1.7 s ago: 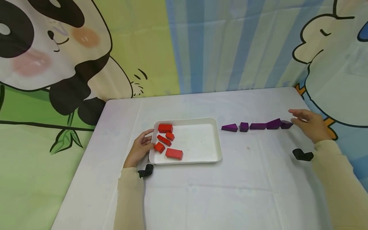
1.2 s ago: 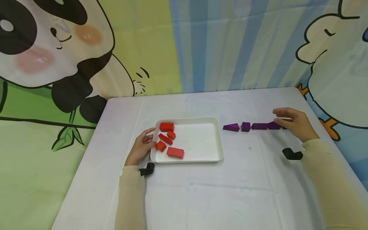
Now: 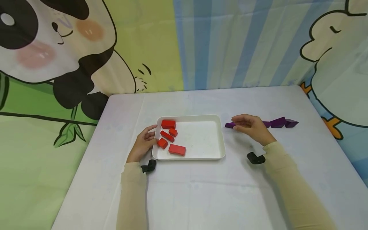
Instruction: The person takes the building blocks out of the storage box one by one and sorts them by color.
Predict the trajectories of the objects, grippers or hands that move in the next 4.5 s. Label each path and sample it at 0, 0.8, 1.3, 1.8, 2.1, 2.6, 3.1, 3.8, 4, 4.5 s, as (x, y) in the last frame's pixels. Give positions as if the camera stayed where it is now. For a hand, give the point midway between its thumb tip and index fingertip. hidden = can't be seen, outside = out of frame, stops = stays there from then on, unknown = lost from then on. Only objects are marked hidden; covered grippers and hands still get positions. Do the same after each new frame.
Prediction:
red rectangular block: (177, 150) (177, 150) (177, 150) (177, 150) (177, 149) (178, 149) (184, 144) (204, 138) (212, 135) (231, 130)
right hand: (232, 124) (212, 131) (196, 139) (183, 145) (179, 149) (179, 150) (186, 145) (208, 139) (216, 136) (234, 131)

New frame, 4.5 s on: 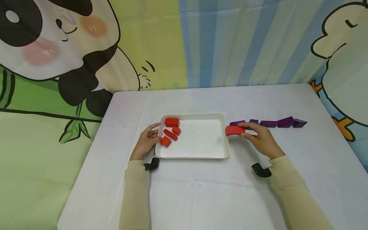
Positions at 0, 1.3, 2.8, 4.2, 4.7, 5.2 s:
right hand: (239, 131) (246, 129) (196, 115) (176, 121) (175, 122) (181, 121)

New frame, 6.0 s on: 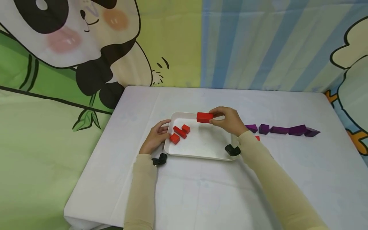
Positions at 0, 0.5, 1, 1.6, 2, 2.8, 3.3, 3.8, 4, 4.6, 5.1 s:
red rectangular block: (205, 118) (222, 120) (243, 125) (268, 132) (274, 137) (272, 141) stops
right hand: (209, 118) (226, 121) (247, 126) (271, 132) (278, 137) (276, 141) (276, 136) (262, 129) (255, 127) (232, 127) (215, 125)

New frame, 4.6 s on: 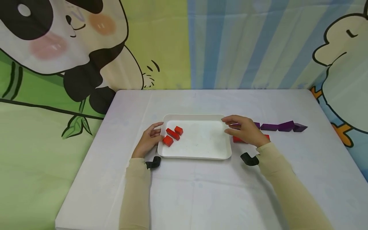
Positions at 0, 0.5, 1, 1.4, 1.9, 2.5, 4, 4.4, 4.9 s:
small red cube: (179, 130) (179, 130) (179, 130) (179, 130) (179, 130) (180, 130) (220, 128) (235, 132) (252, 136)
right hand: (223, 127) (207, 125) (194, 124) (185, 127) (178, 128) (180, 132) (218, 130) (233, 133) (248, 136)

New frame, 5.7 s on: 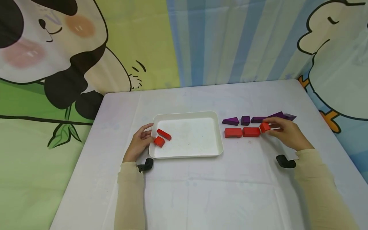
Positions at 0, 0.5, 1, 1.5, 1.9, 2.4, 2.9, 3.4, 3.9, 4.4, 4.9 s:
right hand: (264, 127) (267, 130) (266, 128) (247, 125) (229, 126) (206, 125) (188, 127) (174, 129) (165, 133) (162, 135) (166, 133)

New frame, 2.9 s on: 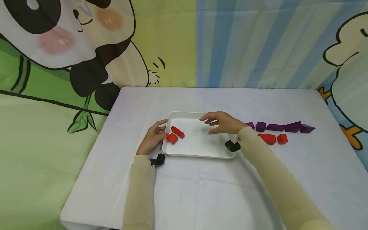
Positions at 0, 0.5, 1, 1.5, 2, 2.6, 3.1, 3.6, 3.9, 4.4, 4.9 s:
thin red block: (178, 132) (178, 132) (178, 132) (177, 132) (182, 131) (198, 127) (215, 125) (235, 125) (247, 125) (269, 128) (289, 131)
right hand: (203, 127) (189, 127) (180, 131) (176, 132) (180, 131) (195, 127) (213, 126) (233, 125) (245, 126) (267, 128) (287, 131)

